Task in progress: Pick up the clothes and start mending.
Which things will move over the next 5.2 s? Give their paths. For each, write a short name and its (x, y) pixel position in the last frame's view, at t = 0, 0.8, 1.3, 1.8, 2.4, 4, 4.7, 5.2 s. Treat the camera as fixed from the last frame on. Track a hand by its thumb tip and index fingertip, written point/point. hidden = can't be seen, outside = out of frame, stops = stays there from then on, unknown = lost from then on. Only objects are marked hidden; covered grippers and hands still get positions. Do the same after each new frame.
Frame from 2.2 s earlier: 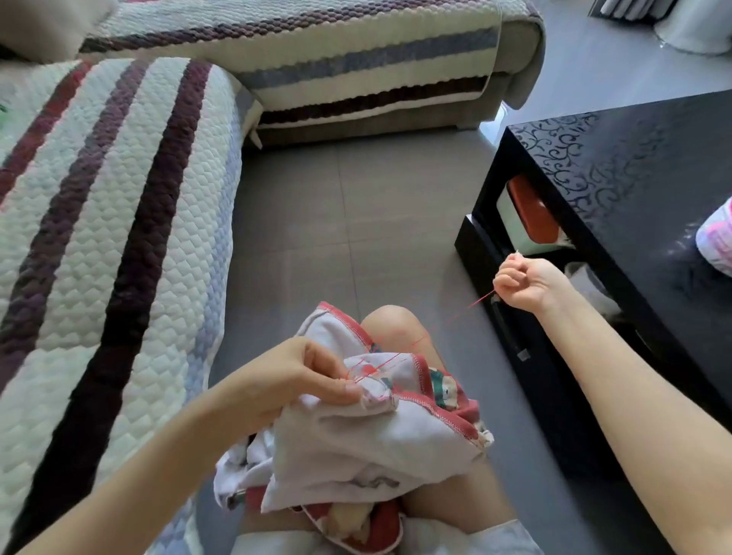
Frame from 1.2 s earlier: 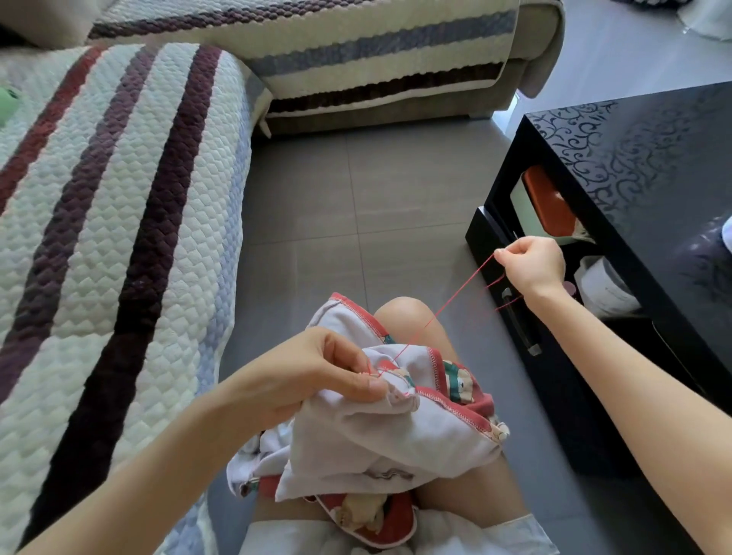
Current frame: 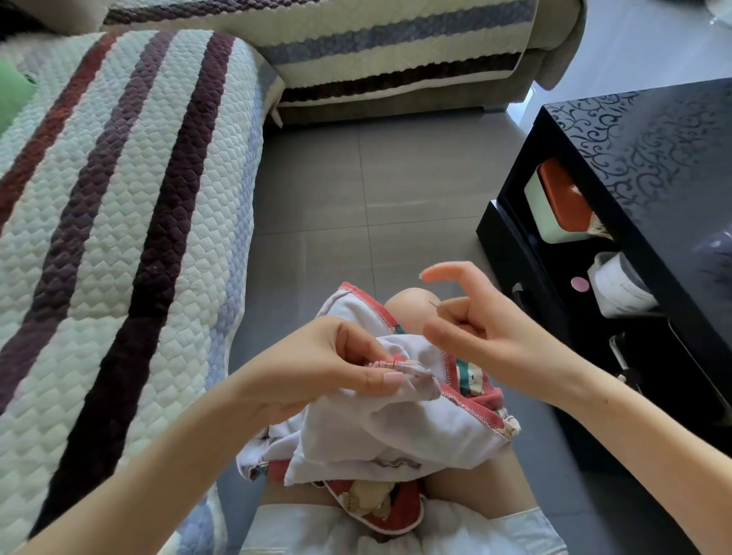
white garment with red trim: (375, 426) (379, 417) (379, 417) (382, 415) (382, 417) (387, 401) (387, 401) (393, 402)
sewing needle with red thread: (430, 303) (407, 357) (406, 354) (416, 340) (411, 309) (444, 179) (564, 140) (521, 228)
left hand: (414, 396)/(402, 393) (406, 370)/(408, 379) (408, 368)/(411, 380) (419, 351)/(423, 349) (416, 325)/(418, 330) (430, 7)/(425, 45) (430, 268)/(412, 305) (434, 330)/(425, 337)
right hand: (416, 320)/(412, 285) (415, 353)/(419, 369) (409, 351)/(414, 368) (413, 351)/(407, 355) (422, 318)/(414, 321) (441, 223)/(429, 211) (551, 152)/(528, 179) (558, 176)/(546, 183)

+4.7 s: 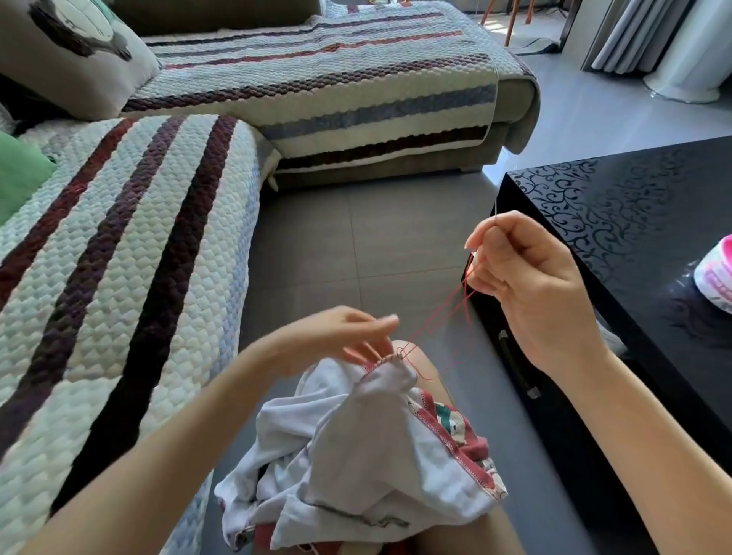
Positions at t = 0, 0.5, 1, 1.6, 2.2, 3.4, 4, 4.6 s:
white garment with red trim: (366, 452) (371, 453) (353, 456) (348, 459) (349, 481) (350, 479) (351, 470) (353, 468)
sewing needle with red thread: (494, 222) (485, 284) (453, 317) (407, 349) (437, 314) (429, 316) (378, 406) (379, 406)
left hand: (403, 324)/(391, 357) (408, 382)/(401, 389) (349, 402)/(341, 408) (372, 391)/(365, 393) (386, 430)/(363, 436) (388, 442)/(379, 442) (378, 434)/(370, 432) (380, 434)/(375, 431)
right hand: (485, 232)/(471, 251) (512, 239)/(501, 246) (460, 317)/(453, 318) (415, 340)/(419, 349) (451, 321)/(442, 285) (436, 304)/(435, 315) (390, 405)/(390, 415) (387, 411)/(388, 419)

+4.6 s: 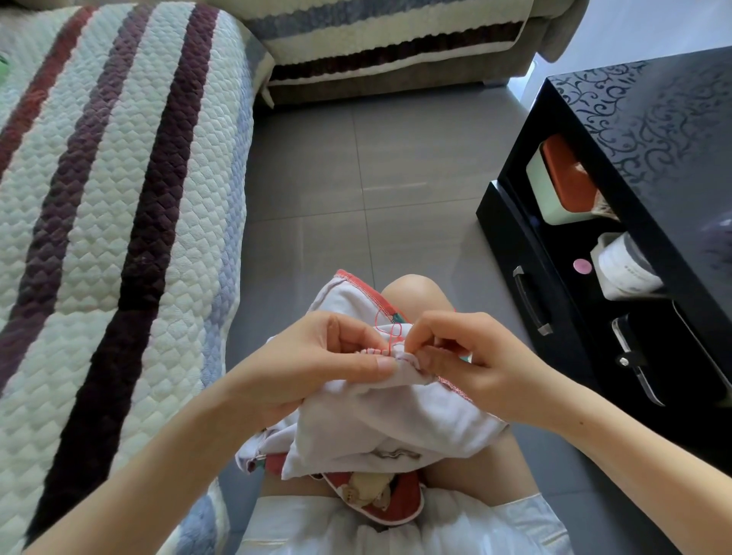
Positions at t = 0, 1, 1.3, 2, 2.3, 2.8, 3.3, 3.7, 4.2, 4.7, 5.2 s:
white garment with red trim: (372, 414) (378, 413) (375, 416) (375, 413) (375, 401) (375, 401) (375, 401) (399, 410) (382, 407) (377, 404) (375, 414)
sewing needle with red thread: (399, 347) (414, 312) (409, 307) (552, 235) (463, 96) (400, 159) (528, 147) (550, 145) (542, 274) (400, 328) (498, 188)
left hand: (402, 378)/(397, 375) (407, 322)/(421, 328) (407, 314)/(417, 321) (388, 263)/(387, 263) (449, 48)/(461, 59) outside (416, 162)/(378, 209) (449, 315)/(435, 322) (370, 369)/(353, 364) (376, 343)/(366, 342) (381, 359)/(365, 357)
right hand: (407, 352)/(411, 362) (424, 317)/(411, 327) (422, 317)/(400, 299) (616, 112)/(589, 126) (479, 128)/(460, 141) (404, 183)/(392, 201) (549, 99)/(519, 128) (590, 79)/(566, 102) (560, 238)/(555, 232) (409, 335)/(410, 330) (507, 174)/(511, 188)

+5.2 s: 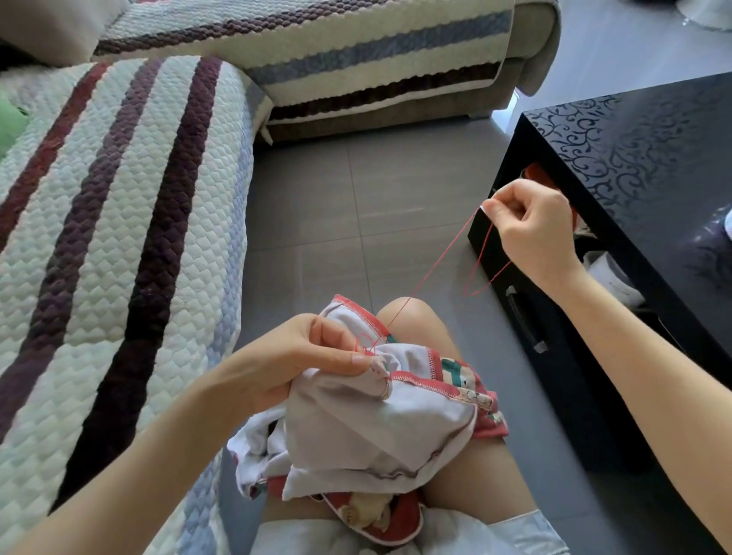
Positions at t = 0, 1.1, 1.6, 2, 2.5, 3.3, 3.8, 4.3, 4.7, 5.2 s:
white garment with red trim: (366, 423) (359, 422) (363, 417) (362, 419) (367, 422) (374, 429) (369, 427) (369, 427) (369, 427) (383, 423)
sewing needle with red thread: (478, 215) (398, 302) (389, 355) (390, 358) (396, 357) (412, 327) (517, 167) (398, 182) (485, 209) (522, 219)
left hand: (373, 375)/(358, 374) (381, 381)/(383, 374) (380, 376)/(380, 375) (377, 374)/(387, 376) (394, 361)/(399, 374) (399, 328)/(398, 330) (394, 230)/(390, 237) (401, 36)/(424, 31) (388, 218)/(374, 228) (411, 337)/(404, 345)
right hand: (485, 202)/(489, 215) (412, 300)/(413, 308) (399, 359)/(395, 365) (400, 362)/(395, 369) (399, 355)/(394, 357) (425, 315)/(415, 318) (508, 190)/(495, 196) (413, 195)/(401, 201) (520, 194)/(492, 178) (541, 184)/(537, 184)

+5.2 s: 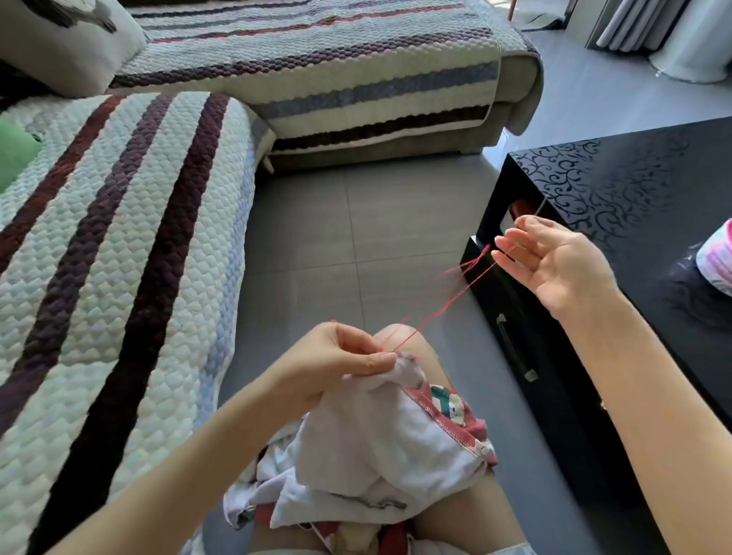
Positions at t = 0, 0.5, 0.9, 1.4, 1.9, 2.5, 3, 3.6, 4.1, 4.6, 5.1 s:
white garment with red trim: (368, 444) (345, 434) (340, 438) (339, 444) (334, 448) (337, 442) (337, 440) (338, 442) (344, 441) (348, 446) (350, 451)
sewing needle with red thread: (503, 254) (415, 331) (376, 370) (437, 242) (464, 177) (390, 297) (367, 374) (368, 374) (378, 369) (372, 355) (495, 259)
left hand: (400, 364)/(393, 371) (341, 378)/(342, 387) (351, 376)/(351, 380) (365, 393)/(351, 395) (364, 403)/(358, 404) (361, 393)/(360, 396) (362, 390)/(365, 394) (357, 387)/(367, 393) (368, 372)/(372, 387) (373, 363)/(376, 362) (362, 359)/(362, 361)
right hand: (520, 223)/(516, 223) (413, 330)/(408, 324) (383, 375)/(383, 375) (434, 220)/(434, 229) (464, 160)/(463, 180) (392, 257)/(397, 254) (380, 370)/(377, 379) (379, 377)/(374, 386) (384, 381)/(379, 387) (382, 362)/(367, 352) (475, 265)/(465, 276)

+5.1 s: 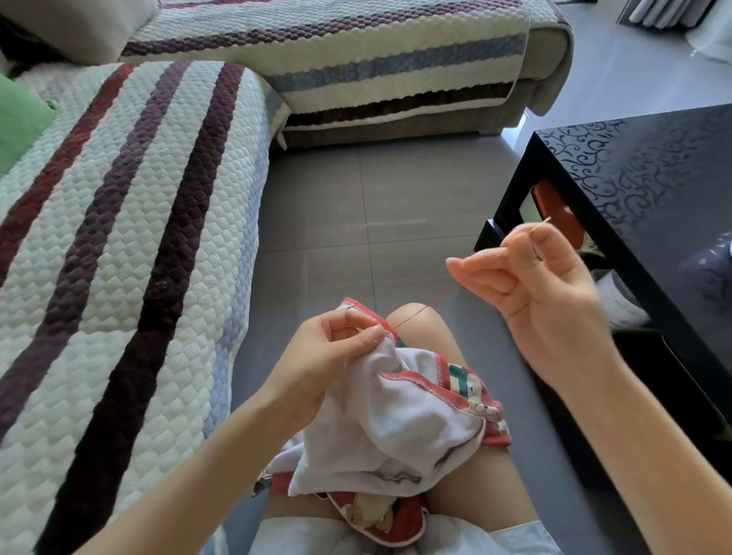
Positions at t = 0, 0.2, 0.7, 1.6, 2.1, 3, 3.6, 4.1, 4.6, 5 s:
white garment with red trim: (380, 421) (375, 420) (376, 410) (376, 410) (387, 406) (368, 405) (362, 414) (363, 414) (367, 403) (369, 404)
sewing needle with red thread: (538, 231) (530, 257) (386, 218) (491, 157) (513, 232) (428, 301) (472, 156) (431, 231) (393, 335) (394, 337)
left hand: (386, 333)/(387, 335) (384, 307)/(378, 302) (450, 155)/(465, 171) (422, 206)/(396, 234) (419, 335)/(407, 337) (377, 338)/(377, 344) (390, 368)/(386, 363) (387, 370)/(383, 365) (382, 354)/(385, 355) (386, 355)/(386, 359)
right hand: (515, 238)/(502, 249) (580, 168)/(572, 175) (407, 221)/(392, 218) (493, 182)/(475, 186) (551, 170)/(548, 172) (426, 284)/(424, 291) (479, 137)/(481, 164) (448, 181)/(457, 171) (402, 330)/(396, 340) (404, 334)/(398, 341)

